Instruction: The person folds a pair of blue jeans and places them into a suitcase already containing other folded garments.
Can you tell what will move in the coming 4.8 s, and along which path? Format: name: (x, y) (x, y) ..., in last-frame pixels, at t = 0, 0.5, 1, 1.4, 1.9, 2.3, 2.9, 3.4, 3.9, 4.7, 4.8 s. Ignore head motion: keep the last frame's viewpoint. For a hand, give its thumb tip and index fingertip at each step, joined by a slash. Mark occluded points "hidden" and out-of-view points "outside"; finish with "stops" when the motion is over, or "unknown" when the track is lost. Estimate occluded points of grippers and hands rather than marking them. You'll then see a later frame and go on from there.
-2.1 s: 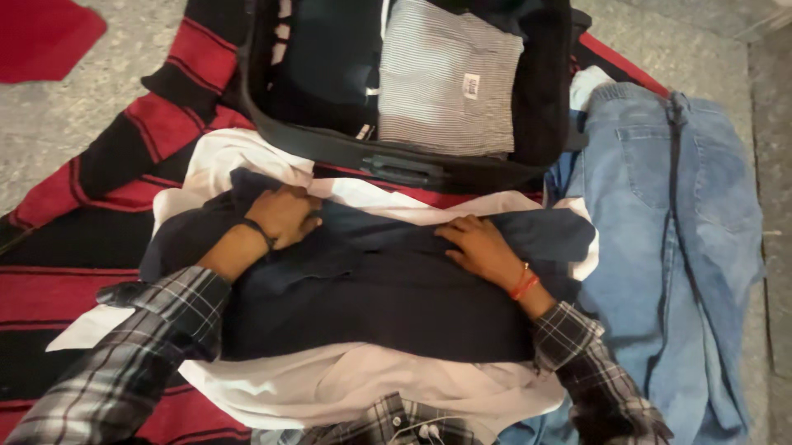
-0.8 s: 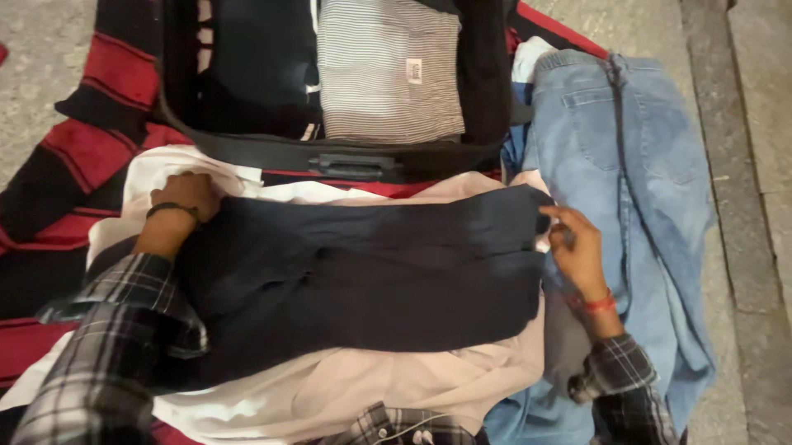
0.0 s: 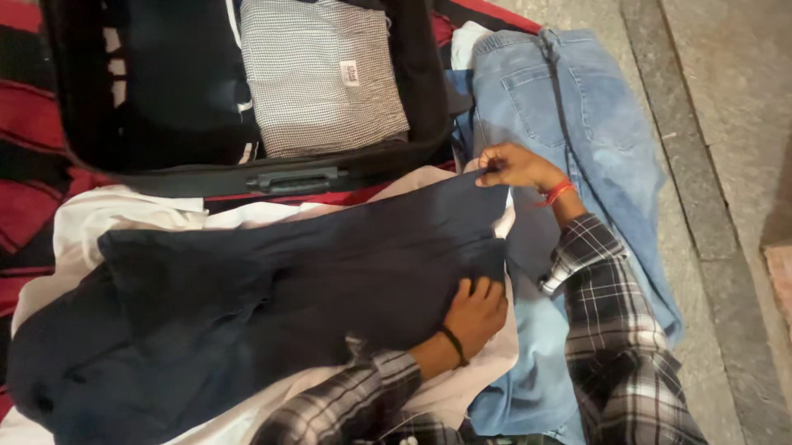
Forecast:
navy blue T-shirt: (272, 309) (277, 312) (267, 302) (251, 312) (245, 319) (244, 318) (244, 308) (241, 317) (248, 316) stops
left hand: (495, 318)/(497, 303) (502, 305)/(501, 298) (465, 317)/(461, 304) (405, 324)/(404, 333) (385, 365)/(370, 377) (356, 240)/(347, 251) (351, 230)/(340, 234) (374, 253)/(363, 229) (428, 336)/(430, 295) (423, 360)/(420, 315) (421, 366)/(418, 320)
right hand: (479, 184)/(483, 173) (480, 173)/(478, 168) (431, 185)/(429, 155) (430, 246)/(434, 216) (433, 301)/(436, 268) (427, 303)/(436, 270) (435, 311)/(446, 274) (433, 302)/(442, 271) (390, 206)/(398, 202) (375, 255)/(370, 226) (368, 262)/(360, 233)

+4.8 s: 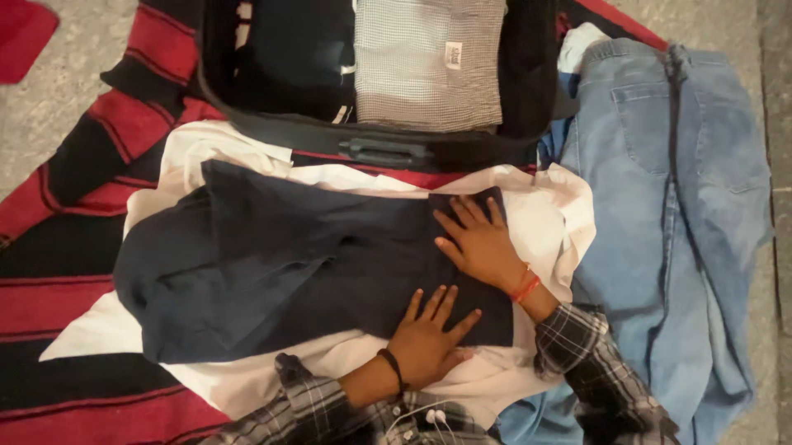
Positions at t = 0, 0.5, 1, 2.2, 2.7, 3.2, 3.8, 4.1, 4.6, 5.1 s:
navy blue T-shirt: (322, 262) (318, 262) (314, 263) (278, 273) (274, 286) (262, 285) (249, 280) (235, 280) (266, 288) (362, 267)
left hand: (470, 356)/(477, 312) (491, 342)/(496, 308) (505, 333)/(493, 296) (366, 342)/(353, 321) (243, 384)/(222, 367) (186, 371)/(176, 374) (176, 377)/(149, 390) (170, 387)/(136, 383) (192, 395)/(171, 376) (409, 386)/(419, 363)
right hand: (442, 242)/(440, 212) (502, 251)/(517, 230) (485, 214)/(489, 203) (395, 263)/(385, 233) (308, 207)/(301, 197) (230, 187)/(238, 176) (198, 175)/(190, 154) (191, 178)/(172, 151) (297, 138)/(278, 131) (432, 181)/(422, 172)

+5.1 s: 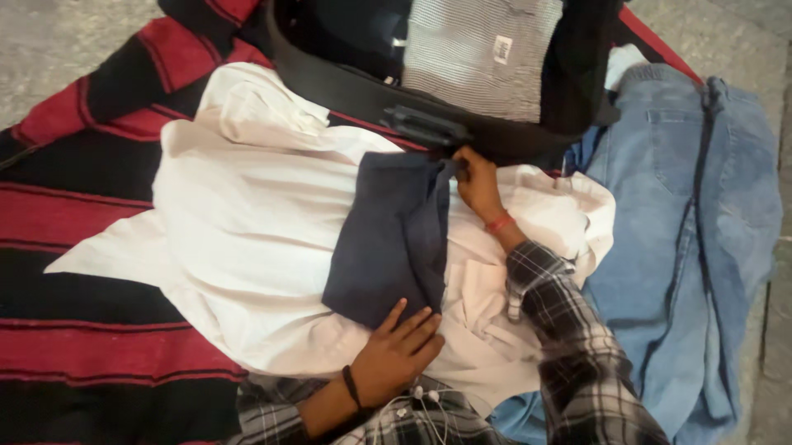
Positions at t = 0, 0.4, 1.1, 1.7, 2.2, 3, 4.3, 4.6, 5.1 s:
navy blue T-shirt: (390, 241) (398, 239) (397, 229) (396, 237) (396, 241) (415, 264) outside (369, 13) (366, 18)
left hand: (428, 358)/(441, 337) (434, 365)/(453, 347) (360, 158)/(361, 155) (374, 162)/(351, 166) (381, 190)/(365, 175) (375, 249)/(383, 206) (333, 0)/outside (331, 42)/outside (325, 36)/(297, 5)
right hand: (465, 173)/(457, 162) (471, 169)/(462, 161) (392, 322)/(380, 300) (441, 254)/(448, 230) (433, 242)/(454, 213) (476, 288)/(482, 253) outside (403, 31)/(426, 10) (395, 40)/(417, 8)

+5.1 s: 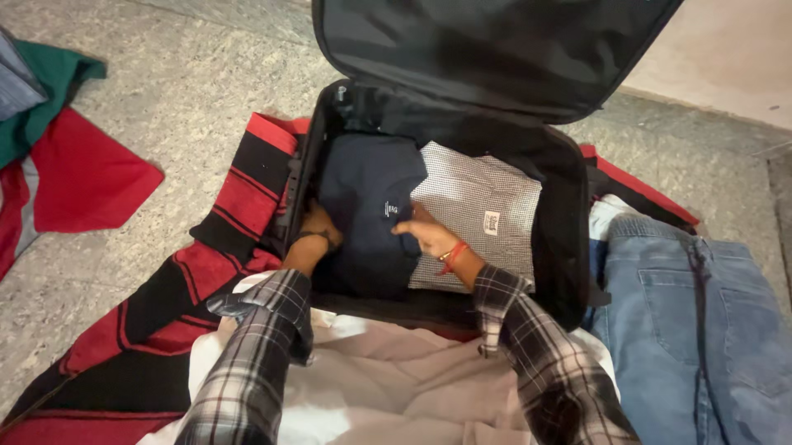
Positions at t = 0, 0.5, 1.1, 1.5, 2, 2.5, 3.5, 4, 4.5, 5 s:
navy blue T-shirt: (369, 210) (381, 201) (384, 202) (373, 200) (362, 200) (372, 199) (361, 198) (357, 195) (390, 199) (390, 199)
left hand: (334, 226)/(310, 205) (353, 130)/(333, 130) (350, 123)/(355, 98) (353, 207)/(359, 172) (326, 210)/(336, 184) (357, 155)/(352, 124) (327, 245)/(355, 213) (331, 227)/(350, 211) (376, 288)/(372, 256) (387, 335)/(391, 290)
right hand: (394, 230)/(412, 198) (400, 187)/(412, 180) (395, 191)/(406, 176) (416, 225)/(424, 214) (402, 258)/(402, 249) (372, 156)/(381, 128) (364, 256)/(359, 206) (376, 283)/(354, 212) (424, 299)/(412, 278) (467, 345)/(481, 304)

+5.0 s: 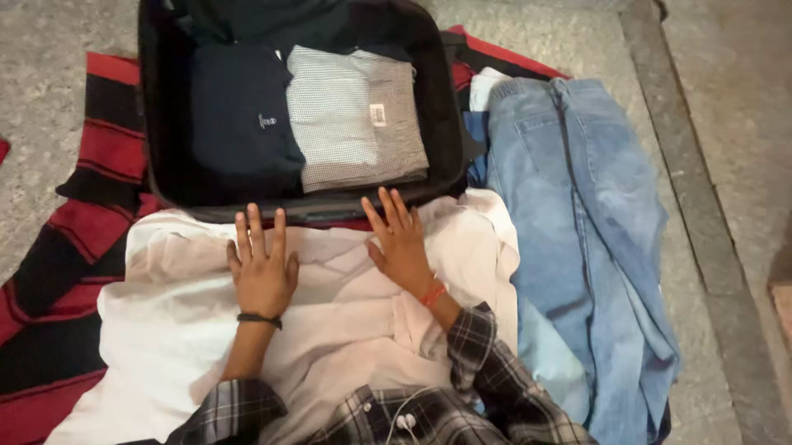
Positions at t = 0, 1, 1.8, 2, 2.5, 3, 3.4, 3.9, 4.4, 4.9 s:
faded blue jeans: (619, 253) (638, 233) (518, 278) (467, 321) (421, 305) (329, 300) (329, 284) (315, 256) (324, 254) (336, 251)
left hand: (294, 257)/(281, 214) (302, 274)/(296, 252) (313, 258)/(291, 209) (327, 299)/(309, 215) (306, 251)/(309, 232) (17, 269)/(27, 273) (15, 262)/(9, 245) (90, 246)/(74, 231) (344, 295)/(349, 284) (371, 288)/(365, 281)
right hand: (368, 243)/(365, 201) (597, 150)/(601, 153) (545, 258)/(542, 249) (515, 265)/(509, 255) (480, 239)/(491, 201) (573, 318)/(556, 298) (652, 204)/(659, 207) (492, 177)/(496, 179) (414, 313)/(429, 305) (461, 337)/(469, 318)

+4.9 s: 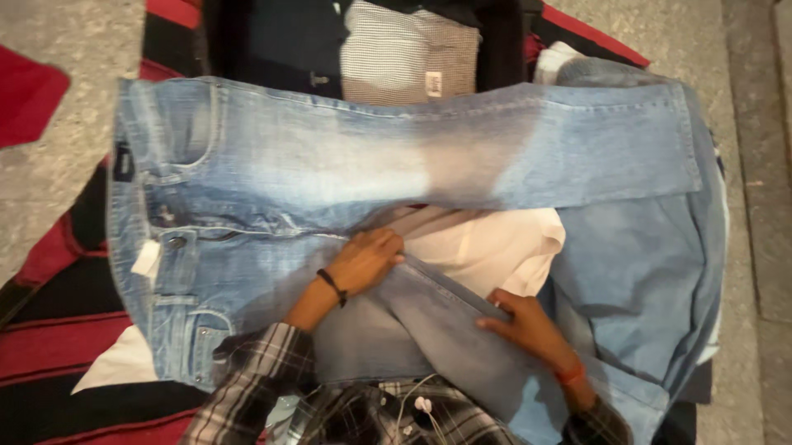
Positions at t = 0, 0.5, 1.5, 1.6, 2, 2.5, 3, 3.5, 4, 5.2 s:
faded blue jeans: (371, 216) (360, 203) (373, 206) (373, 206) (372, 209) (372, 210) (369, 209) (367, 205) (377, 210) (376, 214)
left hand: (400, 260)/(395, 252) (396, 246)/(389, 237) (256, 262)/(250, 255) (242, 256)/(234, 250) (230, 238)/(221, 224) (266, 232)/(260, 220) (270, 222)/(265, 222) (263, 216)/(263, 217) (263, 219)/(263, 219) (259, 224)/(256, 226)
right hand: (481, 322)/(491, 305) (659, 375)/(659, 354) (359, 252)/(360, 245) (330, 245)/(331, 239) (271, 230)/(272, 213) (278, 221)/(278, 213) (280, 219)/(277, 212) (286, 225)/(283, 205) (275, 222)/(284, 196) (283, 223)/(279, 208)

